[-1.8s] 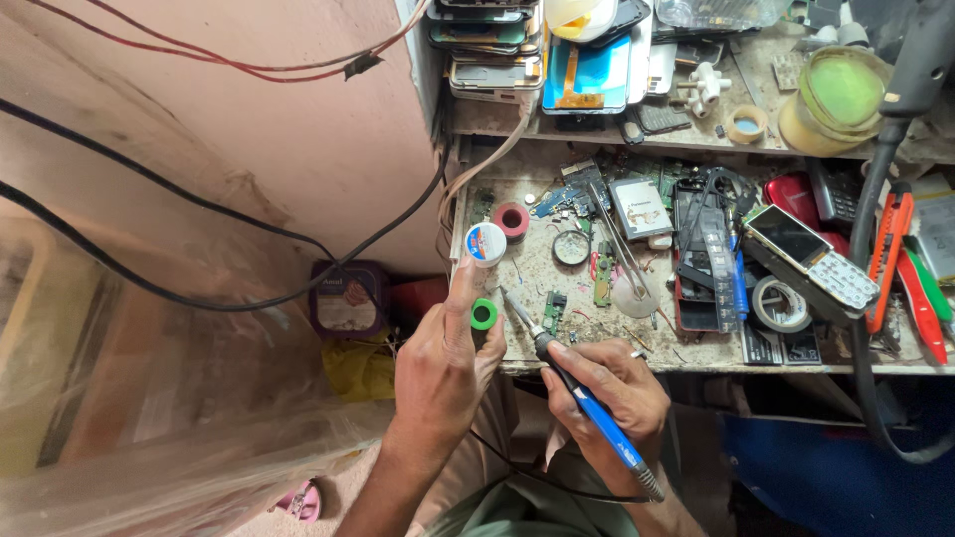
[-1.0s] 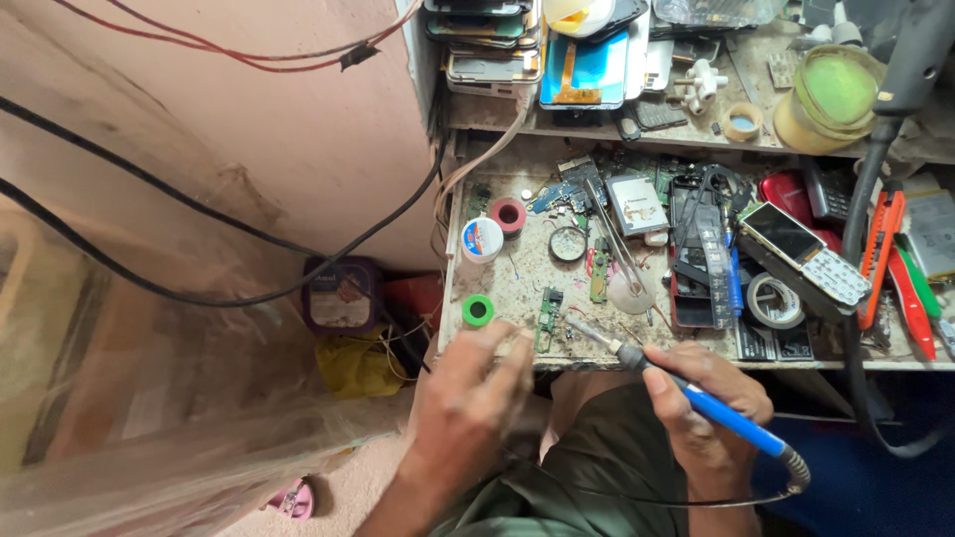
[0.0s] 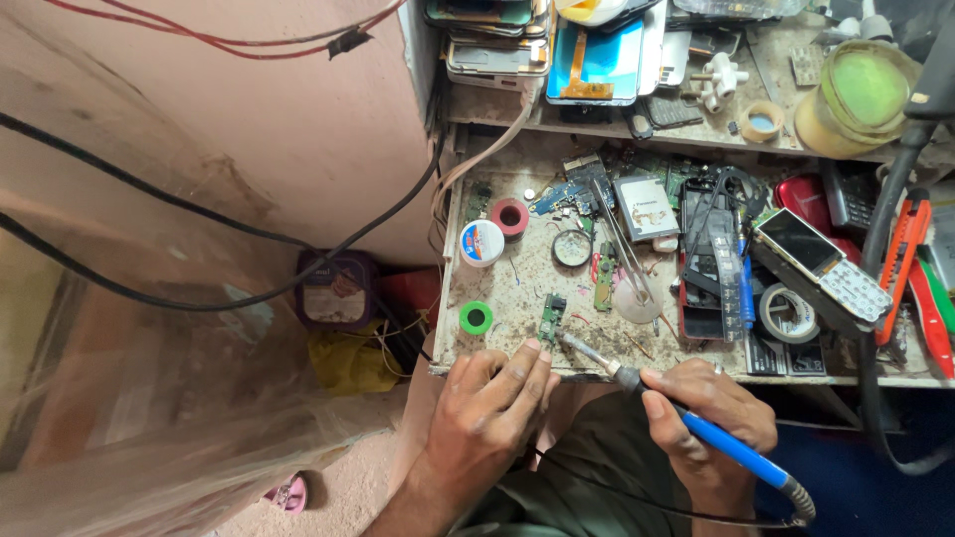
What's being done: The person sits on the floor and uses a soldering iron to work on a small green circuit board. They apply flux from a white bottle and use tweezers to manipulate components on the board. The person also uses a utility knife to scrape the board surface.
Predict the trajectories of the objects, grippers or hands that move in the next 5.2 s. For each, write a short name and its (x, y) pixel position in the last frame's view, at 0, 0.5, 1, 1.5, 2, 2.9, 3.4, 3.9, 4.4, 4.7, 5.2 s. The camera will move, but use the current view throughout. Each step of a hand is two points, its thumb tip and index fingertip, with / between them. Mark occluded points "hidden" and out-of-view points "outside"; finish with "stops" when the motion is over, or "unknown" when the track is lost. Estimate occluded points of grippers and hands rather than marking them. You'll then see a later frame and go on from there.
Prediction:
blue soldering iron: (675, 409) (675, 409) (668, 419) (663, 425) (657, 431) (657, 430) (659, 429) (670, 426) stops
right hand: (647, 392)/(653, 374) (647, 393)/(652, 376) (635, 404)/(643, 384) (629, 409)/(637, 391) (625, 419)/(626, 400) (626, 417)/(624, 398) (628, 421)/(628, 403) (633, 417)/(639, 395) stops

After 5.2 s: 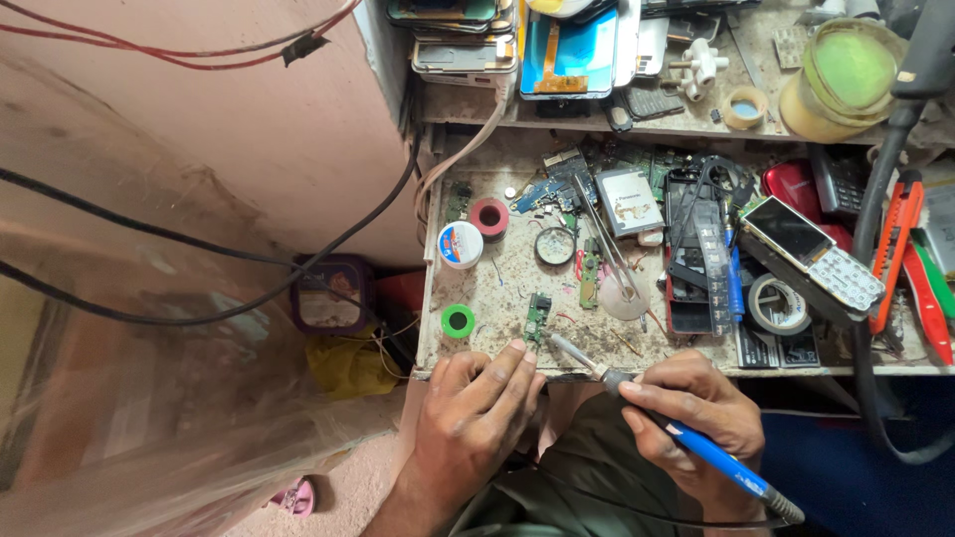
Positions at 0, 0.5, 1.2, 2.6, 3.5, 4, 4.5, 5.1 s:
blue soldering iron: (660, 419) (657, 419) (678, 417) (706, 419) (862, 499) (847, 486) (730, 420) (696, 424)
metal tweezers: (604, 234) (604, 234) (604, 234) (604, 234) (606, 225) (608, 219) (492, 329) (510, 363)
left hand: (537, 383)/(530, 357) (538, 384)/(531, 354) (537, 378)/(534, 355) (550, 374)/(547, 346) (644, 239)/(606, 237) (599, 240)/(590, 261) (534, 351)/(536, 310) (528, 362)/(531, 343)
right hand: (624, 409)/(627, 386) (621, 410)/(623, 386) (636, 407)/(640, 383) (680, 410)/(683, 383) (842, 475)/(838, 444) (825, 464)/(818, 435) (700, 406)/(703, 378) (665, 407)/(669, 388)

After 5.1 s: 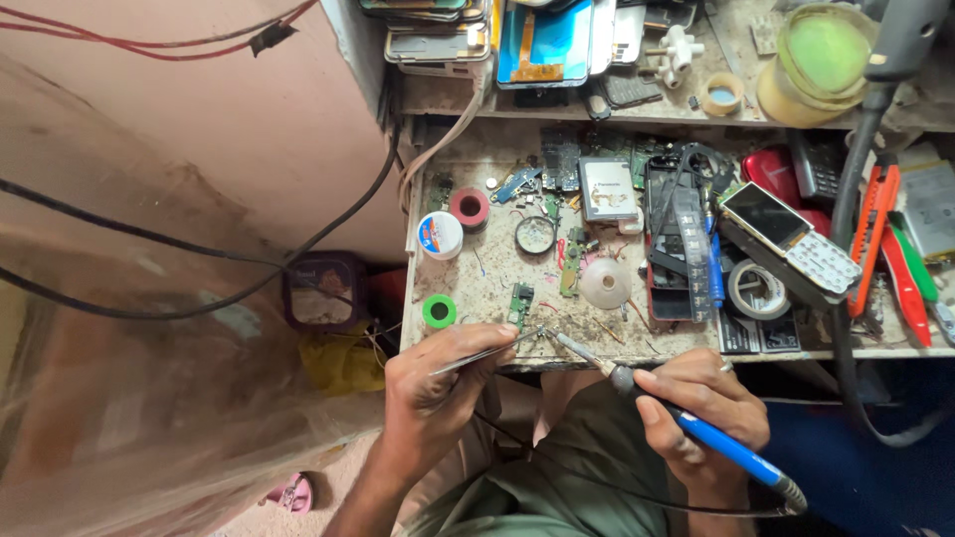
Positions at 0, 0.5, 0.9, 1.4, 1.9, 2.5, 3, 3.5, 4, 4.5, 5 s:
blue soldering iron: (670, 412) (665, 414) (663, 413) (664, 414) (670, 414) (669, 414) (671, 410) (675, 411) (681, 409) (695, 408) (657, 452)
metal tweezers: (485, 354) (484, 352) (483, 353) (482, 352) (480, 352) (480, 352) (479, 349) (477, 345) (412, 351) (480, 300) (482, 293)
left hand: (503, 352)/(504, 334) (504, 353)/(504, 335) (504, 354)/(505, 336) (503, 355)/(504, 337) (503, 355)/(506, 335) (503, 355)/(504, 337) (502, 353)/(503, 334) (496, 348)/(496, 329) (457, 363)/(435, 324) (484, 343)/(475, 321) (486, 333)/(479, 323)
right hand: (640, 396)/(643, 376) (636, 399)/(642, 381) (630, 399)/(640, 379) (632, 402)/(638, 380) (640, 401)/(646, 380) (641, 398)/(644, 380) (643, 399)/(646, 376) (646, 397)/(649, 372) (651, 394)/(655, 371) (657, 403)/(681, 369) (626, 446)/(650, 424)

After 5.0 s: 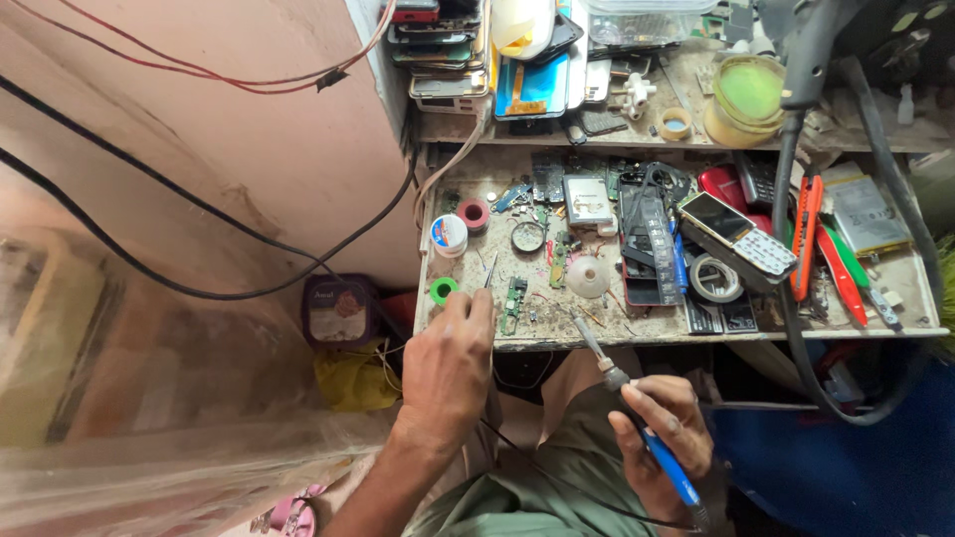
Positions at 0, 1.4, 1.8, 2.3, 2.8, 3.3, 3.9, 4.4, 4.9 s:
blue soldering iron: (636, 415) (616, 372) (627, 369) (637, 391) (644, 400) (639, 383) (615, 362) stops
left hand: (488, 317)/(482, 309) (509, 324)/(496, 333) (510, 325)/(496, 332) (512, 326)/(495, 332) (508, 321)/(495, 320) (494, 340)/(488, 325) (498, 359)/(509, 320) stops
right hand: (610, 413)/(628, 389) (590, 370)/(593, 342) (603, 365)/(606, 337) (614, 386)/(627, 362) (623, 396)/(636, 371) (617, 374)/(624, 349) (592, 353)/(597, 330) stops

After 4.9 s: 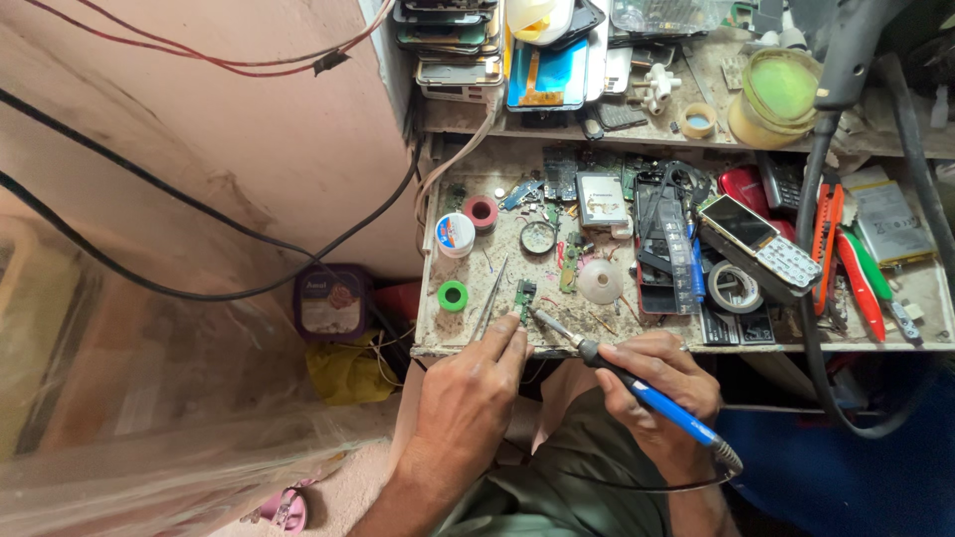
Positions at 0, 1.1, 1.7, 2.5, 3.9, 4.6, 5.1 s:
blue soldering iron: (627, 379) (810, 445) (826, 460) (810, 451) (800, 450) (799, 448) (811, 448)
short thin wire piece: hidden hidden hidden hidden (636, 301) (644, 277) (649, 243)
left hand: (505, 371)/(518, 329) (487, 325)/(481, 308) (594, 284)/(609, 273) (601, 299)/(600, 262) (605, 306)/(603, 265) (635, 298)/(631, 285) (639, 255)/(628, 245)
right hand: (600, 371)/(607, 345) (793, 445)/(799, 422) (810, 458)/(815, 432) (794, 444)/(800, 423) (780, 437)/(787, 416) (778, 435)/(789, 415) (798, 443)/(798, 416)

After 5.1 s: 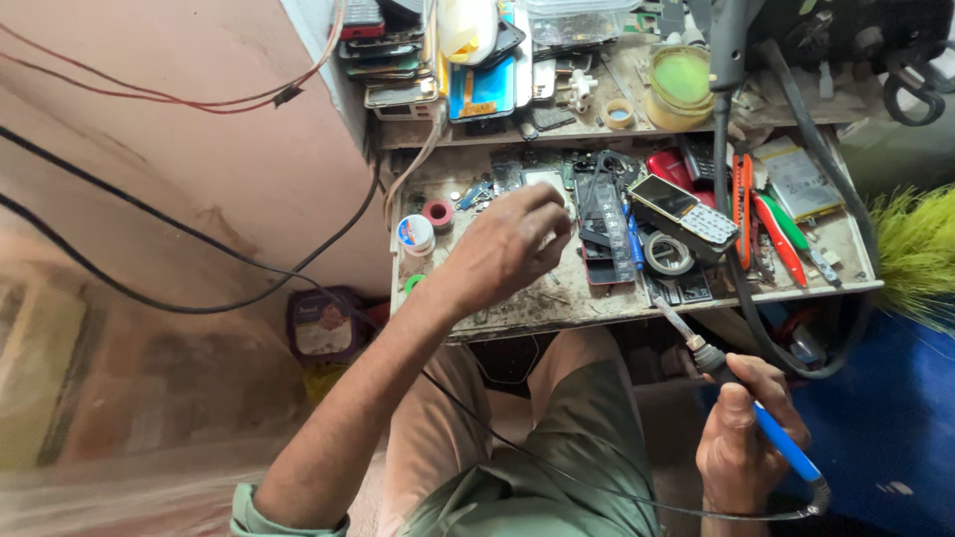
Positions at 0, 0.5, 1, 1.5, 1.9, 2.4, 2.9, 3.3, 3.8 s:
blue soldering iron: (742, 395) (669, 347) (591, 362) (551, 344) (531, 371) (499, 378) (493, 328) (513, 335) (514, 346)
black-handled scissors: (907, 82) (907, 82) (907, 82) (907, 82) (907, 82) (912, 71) (770, 284) (647, 469) (582, 463)
short thin wire piece: (573, 227) (546, 267) (545, 370) (540, 417) (532, 432) (521, 452) (518, 400) (536, 398) (532, 418)
left hand: (565, 238)/(555, 231) (536, 274)/(542, 276) (531, 371)/(539, 375) (524, 424)/(530, 424) (521, 455)/(529, 448) (501, 465)/(504, 448) (505, 417)/(511, 409) (521, 411)/(530, 407) (519, 426)/(529, 425)
right hand: (729, 392)/(730, 368) (635, 341)/(647, 318) (554, 368)/(569, 340) (565, 367)/(538, 311) (587, 375)/(564, 341) (925, 68)/outside outside/(952, 248) outside/(627, 449) (568, 535)/(578, 432)

